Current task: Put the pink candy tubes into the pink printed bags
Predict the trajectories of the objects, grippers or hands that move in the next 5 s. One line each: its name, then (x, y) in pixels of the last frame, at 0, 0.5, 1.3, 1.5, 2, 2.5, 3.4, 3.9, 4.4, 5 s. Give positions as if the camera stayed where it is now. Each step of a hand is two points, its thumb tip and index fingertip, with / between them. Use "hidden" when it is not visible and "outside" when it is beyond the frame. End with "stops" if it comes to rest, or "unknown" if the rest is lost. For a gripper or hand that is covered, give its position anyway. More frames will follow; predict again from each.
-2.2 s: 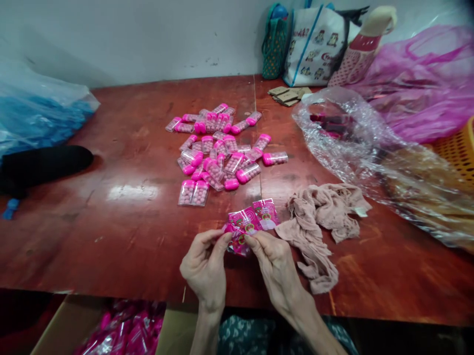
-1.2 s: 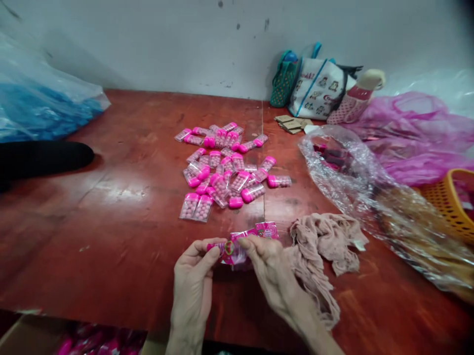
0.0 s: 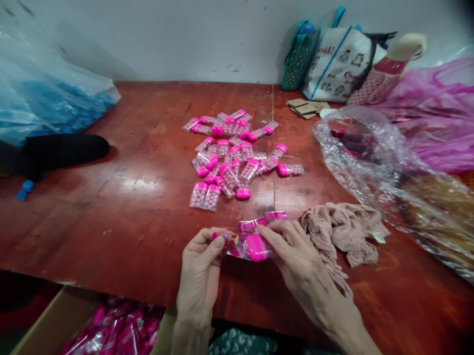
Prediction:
pink printed bag: (231, 243) (239, 248) (238, 243) (235, 241) (246, 235) (259, 234) (273, 270) (270, 267) (233, 236) (238, 241)
clear candy tube with pink cap: (261, 248) (264, 251) (262, 254) (261, 257) (271, 254) (271, 264) (262, 309) (255, 290) (247, 263) (248, 274)
left hand: (225, 236)/(220, 238) (231, 240)/(232, 239) (246, 255)/(242, 234) (249, 250)/(244, 236) (260, 245)/(253, 228) (270, 261)/(262, 240) (268, 289)/(272, 287) (265, 282)/(265, 273) (239, 258)/(240, 254) (236, 252)/(252, 256)
right hand: (275, 248)/(255, 228) (270, 255)/(261, 229) (263, 261)/(262, 236) (261, 263)/(260, 241) (268, 258)/(269, 241) (266, 272)/(280, 242) (290, 264)/(294, 277) (288, 257)/(291, 266) (246, 277)/(238, 267) (248, 291)/(241, 281)

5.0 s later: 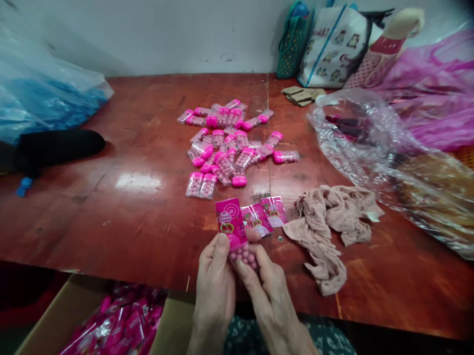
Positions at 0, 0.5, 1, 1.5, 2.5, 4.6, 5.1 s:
pink printed bag: (231, 222) (234, 223) (221, 231) (229, 226) (233, 225) (248, 270) (250, 301)
clear candy tube with pink cap: (241, 251) (244, 252) (238, 255) (242, 254) (242, 255) (248, 270) (253, 297)
left hand: (228, 231)/(244, 235) (220, 236)/(245, 232) (223, 242)/(240, 242) (229, 242)/(239, 241) (229, 251)/(228, 246) (254, 287)/(267, 273) (261, 321)/(267, 320)
right hand: (242, 267)/(235, 259) (246, 264)/(239, 264) (238, 267)/(235, 279) (242, 254)/(239, 266) (242, 261)/(238, 259) (242, 289)/(249, 316) (243, 288)/(240, 286)

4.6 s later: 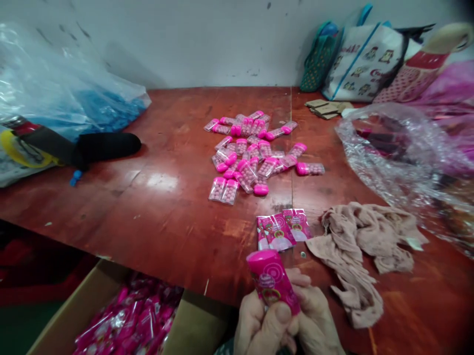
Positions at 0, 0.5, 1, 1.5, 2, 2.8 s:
pink printed bag: (273, 283) (276, 318) (276, 320) (284, 308) (265, 325) (261, 328)
clear candy tube with pink cap: (273, 283) (279, 313) (276, 320) (286, 307) (268, 321) (261, 328)
left hand: (282, 302)/(293, 290) (286, 343)/(293, 342) (260, 332)/(272, 333) (230, 305)/(236, 303) (244, 332)/(246, 327) (243, 331)/(256, 324)
right hand: (267, 302)/(273, 334) (271, 301)/(267, 299) (281, 278)/(276, 294) (295, 278)/(287, 287) (272, 296)/(267, 306) (267, 284)/(264, 301)

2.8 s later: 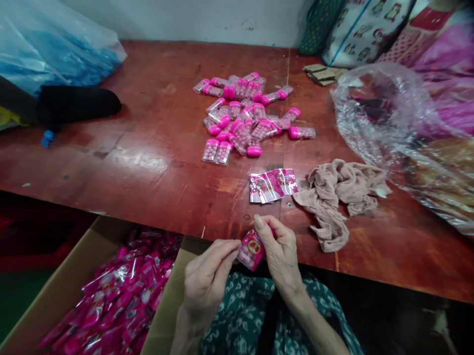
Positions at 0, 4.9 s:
left hand: (236, 254)/(247, 247) (216, 242)/(221, 226)
right hand: (257, 219)/(254, 234) (330, 197)/(322, 211)

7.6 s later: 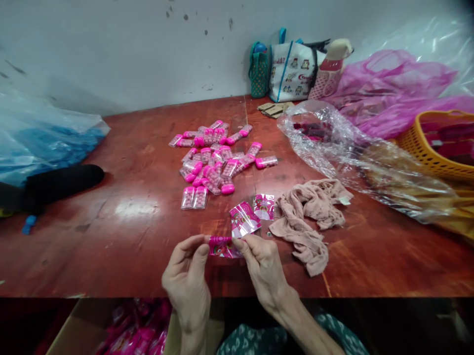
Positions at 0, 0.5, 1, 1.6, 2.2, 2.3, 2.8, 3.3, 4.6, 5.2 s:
pink printed bag: (224, 247) (218, 248) (217, 255) (188, 244) (177, 243) (179, 243) (194, 250) (194, 244) (193, 244) (197, 253)
clear candy tube with pink cap: (228, 190) (228, 190) (228, 190) (224, 189) (219, 203) (220, 217) (224, 254) (224, 253) (218, 259) (215, 270)
left hand: (206, 243)/(201, 237) (208, 251)/(199, 242) (203, 251)/(204, 261) (170, 241)/(170, 245) (161, 243)/(162, 250) (161, 242)/(164, 250) (176, 243)/(177, 250) (188, 244)/(168, 233) (195, 252)/(204, 251) (196, 265)/(212, 260)
right hand: (236, 239)/(244, 265) (230, 243)/(235, 265) (223, 251)/(231, 269) (228, 194)/(216, 192) (213, 216)/(215, 198) (207, 229)/(212, 210) (214, 274)/(210, 252) (215, 265)/(211, 242) (212, 269)/(214, 253) (205, 278)/(203, 281)

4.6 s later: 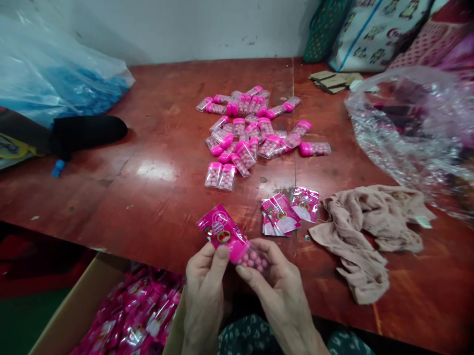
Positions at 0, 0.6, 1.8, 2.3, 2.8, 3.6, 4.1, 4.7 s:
pink printed bag: (221, 232) (225, 243) (226, 245) (222, 232) (225, 228) (222, 231) (207, 241) (220, 226)
clear candy tube with pink cap: (249, 256) (244, 269) (241, 265) (243, 257) (239, 248) (237, 253) (230, 263) (234, 249)
left hand: (226, 244)/(234, 242) (224, 258)/(241, 255) (245, 257)/(258, 255) (223, 246)/(248, 239) (224, 248)/(241, 237) (217, 232)/(241, 233) (208, 247)/(245, 245) (223, 243)/(232, 231)
right hand: (242, 267)/(244, 248) (237, 279)/(231, 279) unknown

